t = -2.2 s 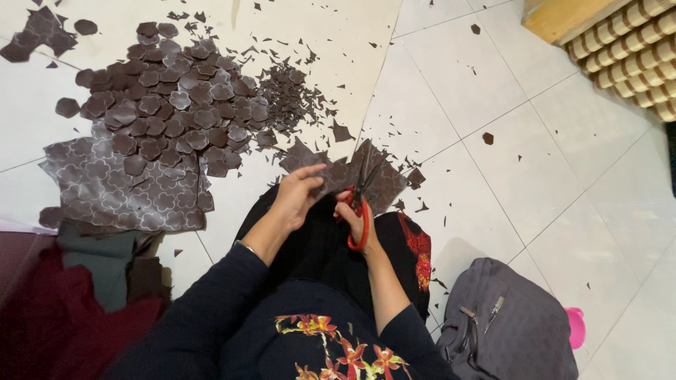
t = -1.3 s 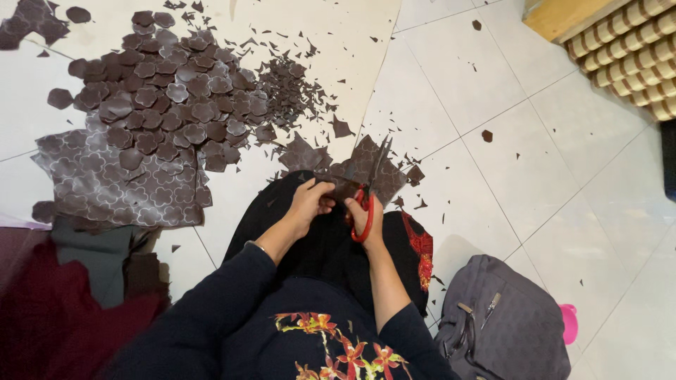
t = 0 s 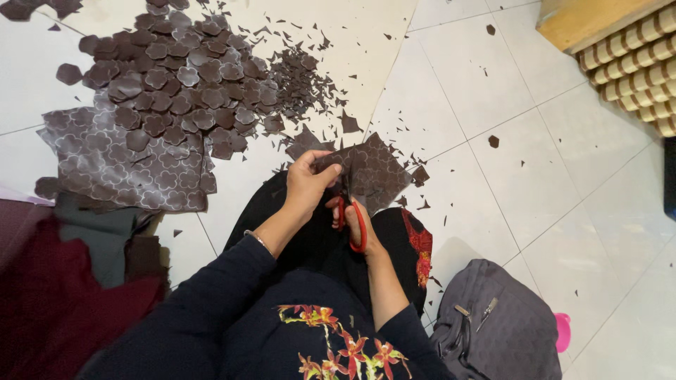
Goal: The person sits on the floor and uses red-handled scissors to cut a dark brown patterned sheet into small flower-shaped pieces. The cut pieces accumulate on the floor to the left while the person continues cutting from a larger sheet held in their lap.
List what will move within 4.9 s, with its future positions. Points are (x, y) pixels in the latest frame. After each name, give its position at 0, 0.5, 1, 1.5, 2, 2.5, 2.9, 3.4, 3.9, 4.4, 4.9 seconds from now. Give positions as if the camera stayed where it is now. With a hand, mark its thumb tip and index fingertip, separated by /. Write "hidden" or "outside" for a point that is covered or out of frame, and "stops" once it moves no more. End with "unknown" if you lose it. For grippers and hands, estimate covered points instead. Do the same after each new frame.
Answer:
small brown leather piece: (336, 161) (332, 160) (330, 159) (329, 160) (329, 160) (328, 161) (326, 161) (327, 164) (326, 164) (323, 162) (320, 160)
left hand: (339, 166)/(335, 154) (338, 166)/(333, 154) (336, 167)/(328, 154) (337, 165)/(327, 155) (337, 166)/(329, 155) (337, 168)/(327, 157) (335, 163)/(329, 164) (337, 166)/(330, 169) (337, 166)/(331, 168) (334, 166)/(327, 168) (330, 165)/(325, 165)
right hand: (350, 205)/(329, 203) (354, 209)/(332, 209) (359, 205)/(325, 213) (356, 207)/(324, 213) (357, 206)/(335, 220) (357, 205)/(333, 222) (354, 205)/(328, 217) (358, 203)/(332, 220) (358, 206)/(338, 220) (357, 208)/(342, 221) (358, 207)/(344, 223)

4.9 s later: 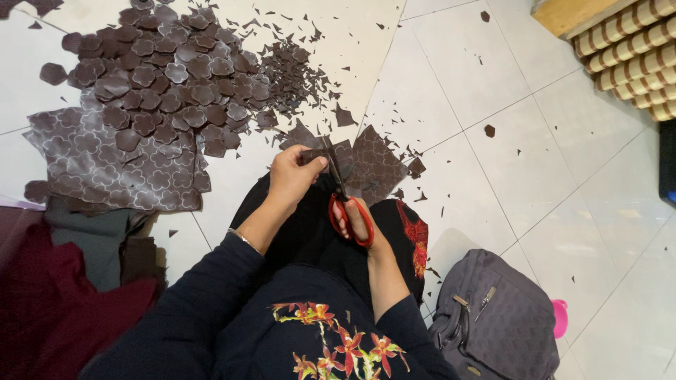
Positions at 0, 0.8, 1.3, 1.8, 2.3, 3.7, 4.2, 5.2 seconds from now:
small brown leather piece: (315, 155) (313, 149) (319, 157) (321, 157) (318, 152) (328, 159) stops
right hand: (354, 201)/(341, 218) (358, 204)/(321, 213) (355, 207)/(322, 211) (357, 208)/(332, 216) (355, 209)/(335, 217) (348, 207)/(324, 196) (351, 209)/(322, 199) (366, 209)/(321, 208)

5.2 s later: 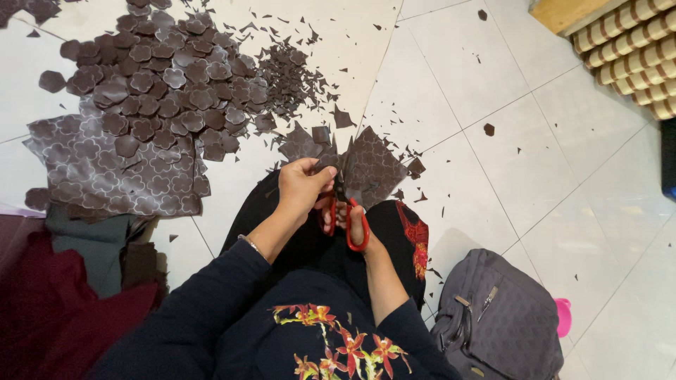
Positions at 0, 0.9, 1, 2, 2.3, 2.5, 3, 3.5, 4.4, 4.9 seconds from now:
red-handled scissors: (343, 196) (341, 196) (340, 196) (340, 194) (341, 194) (340, 196) (339, 198) (340, 197) (367, 185) (365, 186)
small brown leather piece: (327, 163) (322, 158) (321, 158) (319, 159) (318, 156) (321, 161) (320, 165) (319, 166) (268, 134) (241, 132)
left hand: (334, 169)/(331, 169) (327, 163)/(324, 163) (327, 163)/(323, 163) (325, 164)/(324, 161) (321, 165)/(318, 166) (324, 168)/(322, 173) (325, 170)/(321, 176) (325, 170)/(322, 176) (263, 128)/(261, 126) (244, 129)/(233, 121)
right hand: (366, 211)/(321, 210) (358, 210)/(320, 213) (357, 209)/(320, 214) (356, 209)/(333, 218) (353, 210)/(322, 202) (347, 214)/(320, 204) (351, 216)/(323, 215) (354, 215)/(331, 221) (384, 179)/(349, 197) (384, 177)/(350, 197)

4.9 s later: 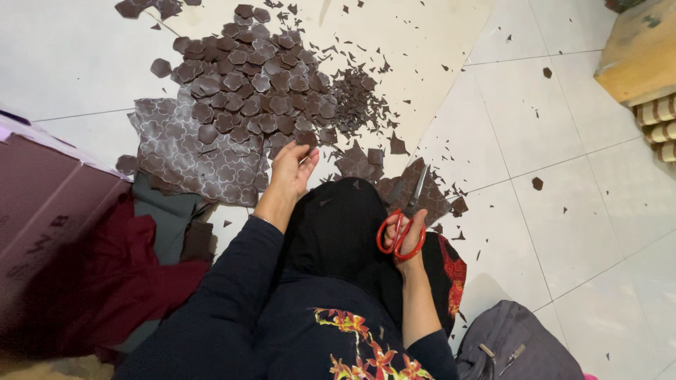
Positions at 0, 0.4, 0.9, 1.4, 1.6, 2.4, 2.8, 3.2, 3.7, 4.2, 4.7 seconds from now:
red-handled scissors: (408, 213) (407, 213) (407, 212) (406, 211) (406, 211) (404, 212) (401, 212) (401, 211) (410, 213) (427, 220) (414, 216)
small brown leather piece: (305, 140) (304, 141) (251, 112) hidden hidden hidden hidden hidden hidden hidden hidden
jagged brown patterned leather piece: (357, 165) (357, 165) (357, 165) (357, 165) (357, 165) (357, 165) (357, 165) (367, 166) (404, 166) (413, 189) (407, 191)
left hand: (309, 139)/(300, 129) (302, 129)/(302, 131) (254, 113)/(250, 115) (349, 170)/(339, 154) (370, 192)/(366, 168) (368, 157)/(358, 162) (369, 161)/(354, 171) (373, 168)/(348, 165) (389, 160)/(393, 162) (387, 182)/(392, 189) (383, 193)/(378, 168)
right hand: (428, 209)/(389, 221) (427, 209)/(389, 221) (426, 208)/(389, 222) (423, 207)/(388, 221) (422, 207)/(388, 221) (420, 208)/(386, 223) (416, 209)/(385, 223) (415, 209)/(384, 223) (404, 204)/(388, 208) (408, 207)/(404, 208) (390, 215)/(386, 214)

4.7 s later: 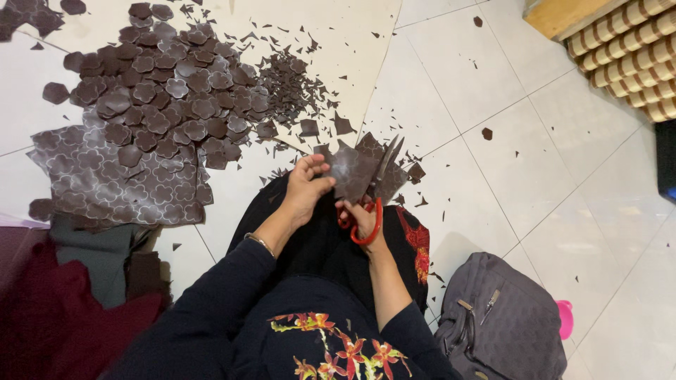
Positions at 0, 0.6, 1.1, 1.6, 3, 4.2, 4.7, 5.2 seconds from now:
red-handled scissors: (373, 193) (384, 193) (346, 202) stops
jagged brown patterned leather piece: (352, 172) (349, 179) (322, 136) (332, 141) (335, 145) (327, 149) (318, 165) (307, 144)
left hand: (335, 178)/(325, 153) (340, 181)/(346, 175) (321, 155)/(320, 145) (326, 162)/(327, 144) (327, 165)/(325, 146) (312, 151)/(315, 150) (308, 181)/(308, 178) (305, 149)/(309, 157)
right hand: (349, 198)/(345, 197) (359, 190)/(362, 188) (335, 203)/(328, 200) (335, 220)/(326, 214) (348, 223)/(327, 222) (343, 222)/(324, 219) (345, 219)/(328, 215) (345, 216)/(325, 211)

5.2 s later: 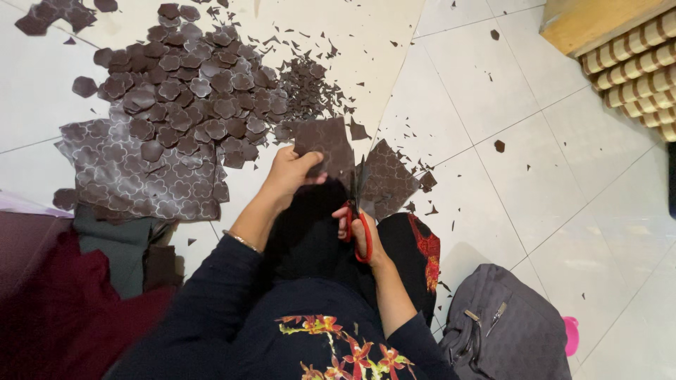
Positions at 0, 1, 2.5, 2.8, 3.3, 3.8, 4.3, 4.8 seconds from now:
jagged brown patterned leather piece: (323, 148) (344, 157) (346, 161) stops
left hand: (322, 153)/(325, 161) (348, 172)/(349, 175) (357, 181)/(351, 181) (359, 182)/(352, 179) (359, 182)/(352, 180) (360, 182)/(354, 178) (360, 182)/(353, 178) (354, 185)/(344, 179)
right hand: (357, 221)/(336, 215) (359, 229)/(337, 222) (370, 234)/(337, 220) (372, 235)/(345, 227) (372, 234)/(350, 230) (373, 232)/(354, 230) (374, 230)/(357, 233) (381, 234)/(362, 238)

